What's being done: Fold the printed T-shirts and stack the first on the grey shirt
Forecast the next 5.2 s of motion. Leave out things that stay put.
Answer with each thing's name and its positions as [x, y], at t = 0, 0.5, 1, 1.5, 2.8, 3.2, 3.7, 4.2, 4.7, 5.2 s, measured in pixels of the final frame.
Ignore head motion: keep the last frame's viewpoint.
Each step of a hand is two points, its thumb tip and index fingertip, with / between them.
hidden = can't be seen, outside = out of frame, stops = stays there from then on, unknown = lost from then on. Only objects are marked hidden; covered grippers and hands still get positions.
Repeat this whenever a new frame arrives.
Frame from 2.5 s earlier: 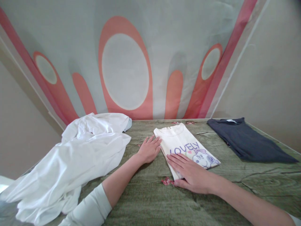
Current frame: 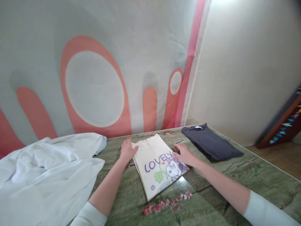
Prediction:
cream T-shirt with LOVELY print: [158, 163] [157, 163] [163, 166] [206, 143] [218, 136] [215, 138] [219, 138] [216, 137] [216, 139] [213, 146]
left hand: [137, 146]/[131, 139] [134, 147]/[130, 143] [139, 149]/[138, 148] [173, 129]/[169, 127] [203, 140]/[194, 131] unknown
right hand: [174, 152]/[173, 145] [176, 164]/[178, 158] [181, 160]/[182, 160] [218, 142]/[214, 140] [236, 140]/[239, 136] [235, 144]/[237, 142] [238, 144]/[237, 142] [236, 144]/[236, 143] [218, 140]/[216, 134] [195, 148]/[194, 139]

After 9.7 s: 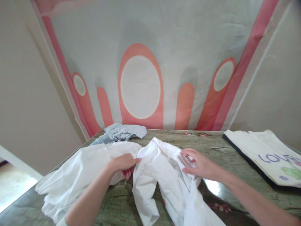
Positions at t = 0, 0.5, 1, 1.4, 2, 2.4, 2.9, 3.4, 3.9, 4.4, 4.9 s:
white short-sleeved T-shirt: [172, 179] [183, 168] [187, 166] [189, 160] [185, 175] [184, 170] [183, 165] [184, 167] [187, 168] [189, 166] [188, 166]
left hand: [142, 160]/[133, 172] [145, 155]/[147, 149] [159, 137]/[161, 131] [171, 183]/[178, 175] [147, 158]/[152, 160] [149, 171]/[158, 174] [150, 188]/[158, 188] [163, 173]/[164, 167] [162, 163]/[164, 155] [160, 157]/[161, 156] [158, 156]/[161, 150]
right hand: [185, 169]/[181, 156] [216, 138]/[216, 141] [237, 135]/[235, 131] [195, 189]/[181, 168] outside/[290, 214] [230, 153]/[229, 148] [220, 141]/[218, 140] [205, 139]/[203, 136] [205, 146]/[205, 141] [203, 142]/[203, 137] [201, 137]/[200, 135]

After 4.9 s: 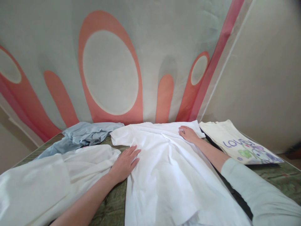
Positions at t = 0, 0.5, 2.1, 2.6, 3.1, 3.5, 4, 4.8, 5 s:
white short-sleeved T-shirt: [169, 167] [170, 174] [177, 175] [174, 176] [174, 179] [171, 172] [169, 171] [172, 173] [172, 172]
left hand: [138, 160]/[141, 152] outside/[163, 215] unknown
right hand: [180, 132]/[179, 129] [209, 193]/[205, 190] [278, 211]/[284, 216] [275, 222]/[274, 225] [262, 225]/[253, 221] [205, 149]/[205, 151] [191, 142]/[194, 139] [194, 143]/[195, 142] [194, 144]/[195, 142]

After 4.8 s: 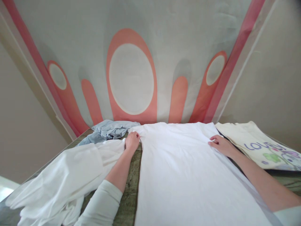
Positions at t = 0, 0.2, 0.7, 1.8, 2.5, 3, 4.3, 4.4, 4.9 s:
white short-sleeved T-shirt: [186, 168] [186, 167] [186, 167] [178, 164] [183, 165] [178, 160] stops
left hand: [139, 137]/[139, 137] [139, 137]/[137, 136] [136, 138]/[131, 136] [172, 156]/[170, 145] [167, 169]/[169, 160] [170, 139]/[168, 133] [161, 130]/[155, 126] [160, 130]/[154, 126] [157, 129]/[152, 125]
right hand: [209, 142]/[211, 141] [209, 143]/[211, 141] [211, 138]/[211, 142] [176, 154]/[172, 144] [201, 155]/[200, 146] [180, 139]/[176, 133] [196, 129]/[194, 128] [205, 126]/[202, 126] [208, 130]/[207, 129]

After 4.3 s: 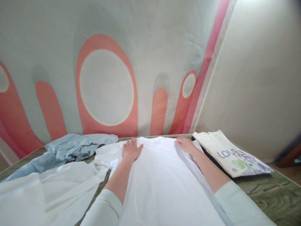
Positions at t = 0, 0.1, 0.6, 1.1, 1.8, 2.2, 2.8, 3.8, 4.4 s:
white short-sleeved T-shirt: [164, 180] [163, 179] [162, 179] [163, 180] [161, 184] [161, 184] [161, 184] [161, 184] [162, 191]
left hand: [142, 144]/[136, 139] [141, 144]/[134, 139] [137, 144]/[132, 139] [136, 143]/[132, 136] [168, 161]/[165, 151] [168, 162]/[163, 151] [160, 153]/[156, 145] [146, 162]/[145, 152] [188, 180]/[189, 168]
right hand: [177, 141]/[175, 140] [185, 138]/[182, 137] [188, 142]/[187, 140] [193, 140]/[189, 138] [172, 146]/[171, 140] [163, 145]/[162, 140] unknown

